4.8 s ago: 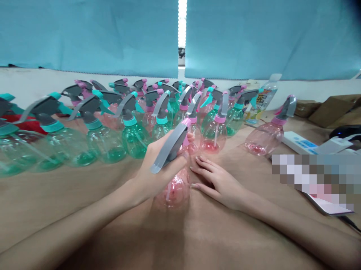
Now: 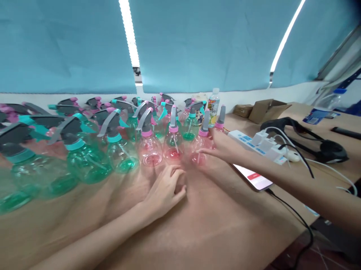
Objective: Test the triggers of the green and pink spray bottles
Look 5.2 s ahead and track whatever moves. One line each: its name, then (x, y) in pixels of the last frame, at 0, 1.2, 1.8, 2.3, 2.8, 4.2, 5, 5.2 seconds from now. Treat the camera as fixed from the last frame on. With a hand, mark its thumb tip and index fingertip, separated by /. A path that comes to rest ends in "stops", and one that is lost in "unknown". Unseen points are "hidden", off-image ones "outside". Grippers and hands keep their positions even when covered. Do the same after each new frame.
pink spray bottle with grey trigger head: (203, 145) (197, 137) stops
pink spray bottle with grey trigger head: (218, 130) (218, 134) (230, 132) (182, 183) (105, 201) hidden (90, 195) (91, 195)
left hand: (183, 187)/(187, 177) (185, 187)/(188, 178) (188, 179)/(191, 173) (187, 178)/(181, 147) (115, 187)/(119, 173) unknown
right hand: (199, 151)/(203, 135) (212, 133)/(217, 127) (223, 125)/(225, 124) (175, 190)/(175, 173) (68, 261)/(98, 206) (138, 226)/(135, 192) stops

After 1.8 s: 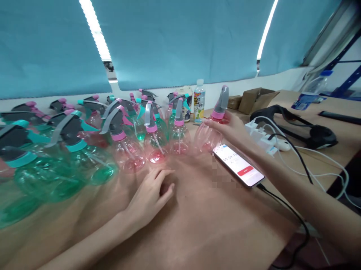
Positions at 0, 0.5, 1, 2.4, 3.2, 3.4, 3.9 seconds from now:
pink spray bottle with grey trigger head: (213, 127) (156, 196) (53, 234) hidden (29, 230) (32, 229) (34, 229)
left hand: (171, 184)/(175, 176) (160, 189)/(153, 152) (58, 217)/(67, 197) unknown
right hand: (204, 120)/(207, 119) (147, 205)/(148, 183) outside/(46, 240) (112, 249)/(111, 207) (108, 251)/(111, 206) (108, 251)/(112, 206) unknown

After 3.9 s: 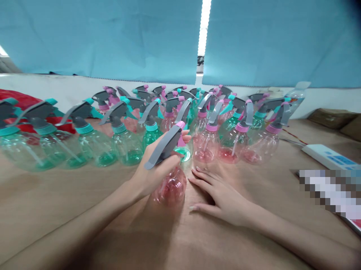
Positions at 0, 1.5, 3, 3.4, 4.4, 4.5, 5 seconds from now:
left hand: (180, 157)/(188, 134) (180, 157)/(189, 136) (178, 163)/(188, 146) (179, 164)/(191, 136) (183, 160)/(189, 132) (183, 161)/(187, 131) (182, 160)/(186, 131)

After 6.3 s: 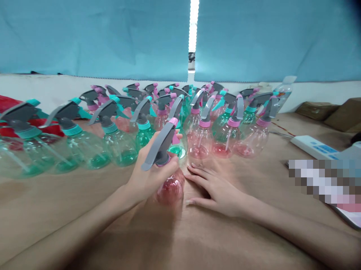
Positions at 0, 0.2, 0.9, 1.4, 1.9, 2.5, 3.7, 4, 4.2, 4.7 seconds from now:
left hand: (175, 157)/(178, 134) (175, 158)/(179, 133) (169, 161)/(173, 153) (173, 160)/(182, 140) unknown

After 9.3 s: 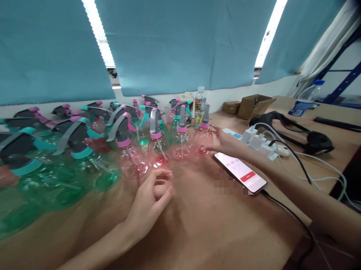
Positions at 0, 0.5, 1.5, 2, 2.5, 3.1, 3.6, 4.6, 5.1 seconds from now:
pink spray bottle with grey trigger head: (204, 134) (196, 144) stops
left hand: (169, 185)/(169, 177) (64, 244)/(72, 231) unknown
right hand: (203, 149)/(207, 128) outside/(78, 263) unknown

